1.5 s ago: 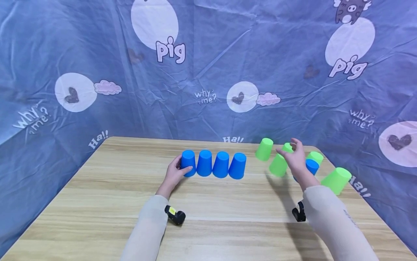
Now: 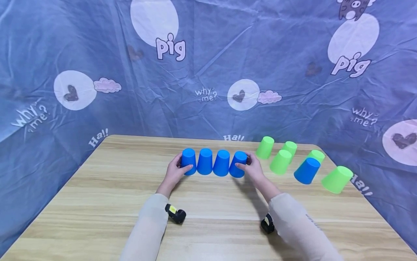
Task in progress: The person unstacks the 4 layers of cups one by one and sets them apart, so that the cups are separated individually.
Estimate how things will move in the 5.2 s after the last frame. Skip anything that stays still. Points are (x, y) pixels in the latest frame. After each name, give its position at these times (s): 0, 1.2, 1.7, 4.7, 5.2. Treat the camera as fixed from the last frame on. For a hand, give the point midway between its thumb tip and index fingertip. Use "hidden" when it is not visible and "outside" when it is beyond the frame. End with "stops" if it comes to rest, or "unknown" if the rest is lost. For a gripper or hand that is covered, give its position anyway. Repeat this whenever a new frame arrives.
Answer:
blue plastic cup: (238, 164) (254, 164) (277, 167) hidden (360, 202)
right hand: (245, 159) (262, 159) (288, 162) unknown

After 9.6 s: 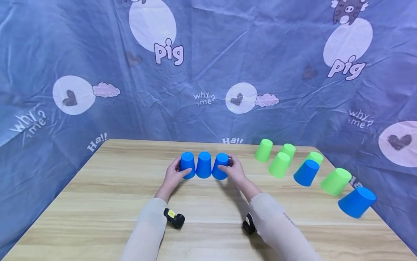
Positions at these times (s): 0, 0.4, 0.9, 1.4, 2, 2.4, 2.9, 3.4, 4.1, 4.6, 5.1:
blue plastic cup: (220, 166) (221, 166) (229, 164) (236, 157) (243, 147) (243, 147) (240, 149) stops
right hand: (226, 162) (227, 161) (235, 158) (245, 150) (252, 142) (252, 141) (250, 143) (247, 144) (249, 144) (247, 142) (245, 140)

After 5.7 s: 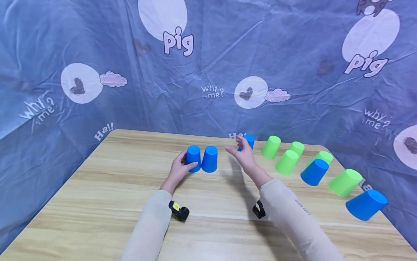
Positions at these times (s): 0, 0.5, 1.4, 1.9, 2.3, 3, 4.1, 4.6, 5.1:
blue plastic cup: (209, 159) (209, 159) (210, 159) (219, 159) (233, 159) (263, 164) (305, 183) (310, 186) (309, 187)
right hand: (236, 141) (220, 148) (215, 154) (225, 154) (240, 154) (273, 159) (318, 177) (322, 181) (323, 182)

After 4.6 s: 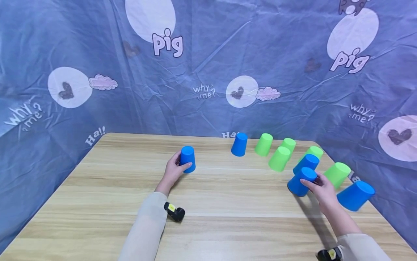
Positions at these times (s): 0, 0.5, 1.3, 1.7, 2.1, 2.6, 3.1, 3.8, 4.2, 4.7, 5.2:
blue plastic cup: (188, 159) (188, 159) (187, 159) (189, 158) (194, 156) (212, 148) (232, 144) (255, 150) (257, 152) (259, 156) (258, 162)

